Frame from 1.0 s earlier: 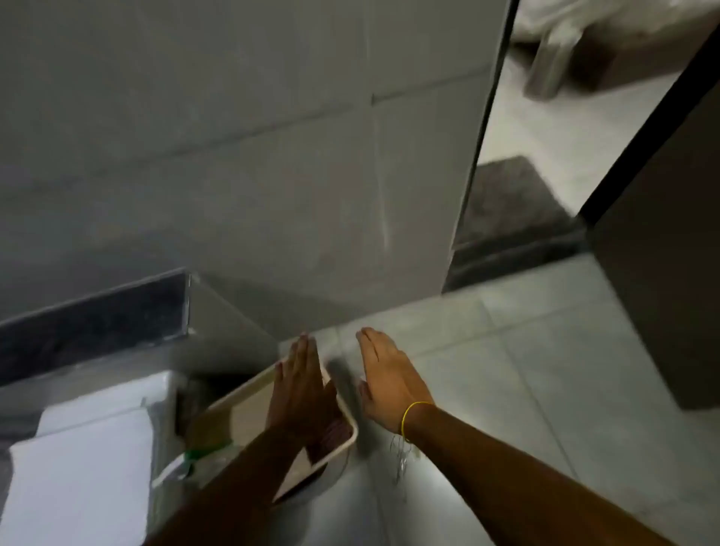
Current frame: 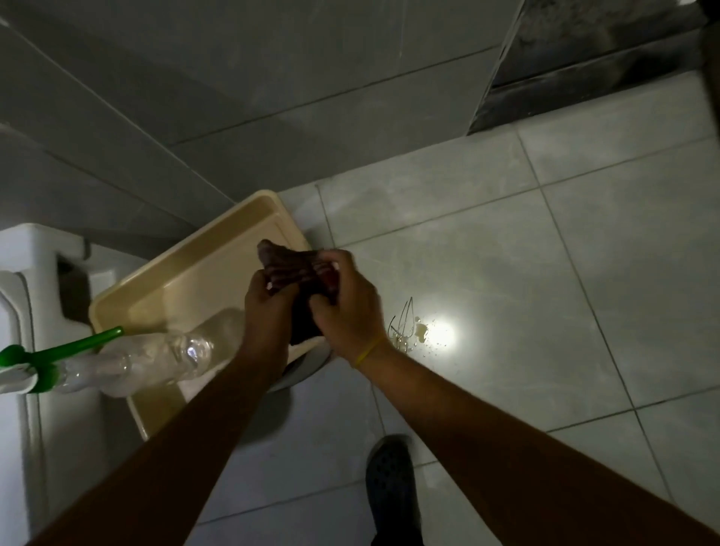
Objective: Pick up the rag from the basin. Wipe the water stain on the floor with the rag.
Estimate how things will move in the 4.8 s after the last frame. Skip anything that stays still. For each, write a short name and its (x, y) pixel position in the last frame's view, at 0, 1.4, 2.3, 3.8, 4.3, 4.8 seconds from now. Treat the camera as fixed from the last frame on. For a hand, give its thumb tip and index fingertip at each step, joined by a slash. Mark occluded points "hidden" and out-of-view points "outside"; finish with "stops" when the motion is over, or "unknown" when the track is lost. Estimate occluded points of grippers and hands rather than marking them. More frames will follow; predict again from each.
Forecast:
dark red checkered rag: (300, 288) (433, 370) (396, 340) (450, 405) (391, 336) (402, 339)
left hand: (299, 292)/(294, 274) (392, 395)/(369, 373) (390, 395)/(369, 374) (389, 396)/(369, 374) (386, 396)/(369, 374) (394, 371)/(379, 354)
right hand: (313, 297)/(316, 260) (419, 387)/(420, 356) (386, 365)/(389, 335) (435, 427)/(431, 396) (381, 361)/(381, 332) (392, 353)/(390, 323)

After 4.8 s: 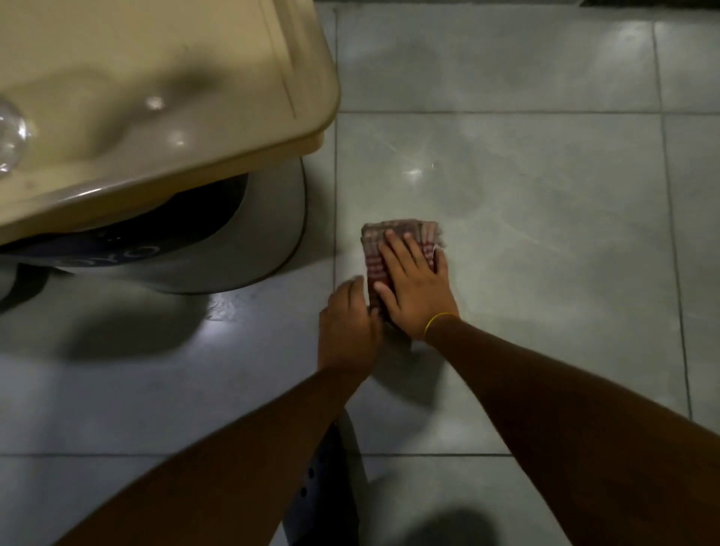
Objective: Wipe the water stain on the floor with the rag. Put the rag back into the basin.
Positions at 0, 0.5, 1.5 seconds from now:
dark red checkered rag: (401, 268) (414, 273) (180, 56)
left hand: (374, 309)/(359, 281) (420, 260)/(404, 264) (152, 51)/(175, 25)
right hand: (378, 284)/(388, 242) (426, 267)/(429, 262) (223, 103)/outside

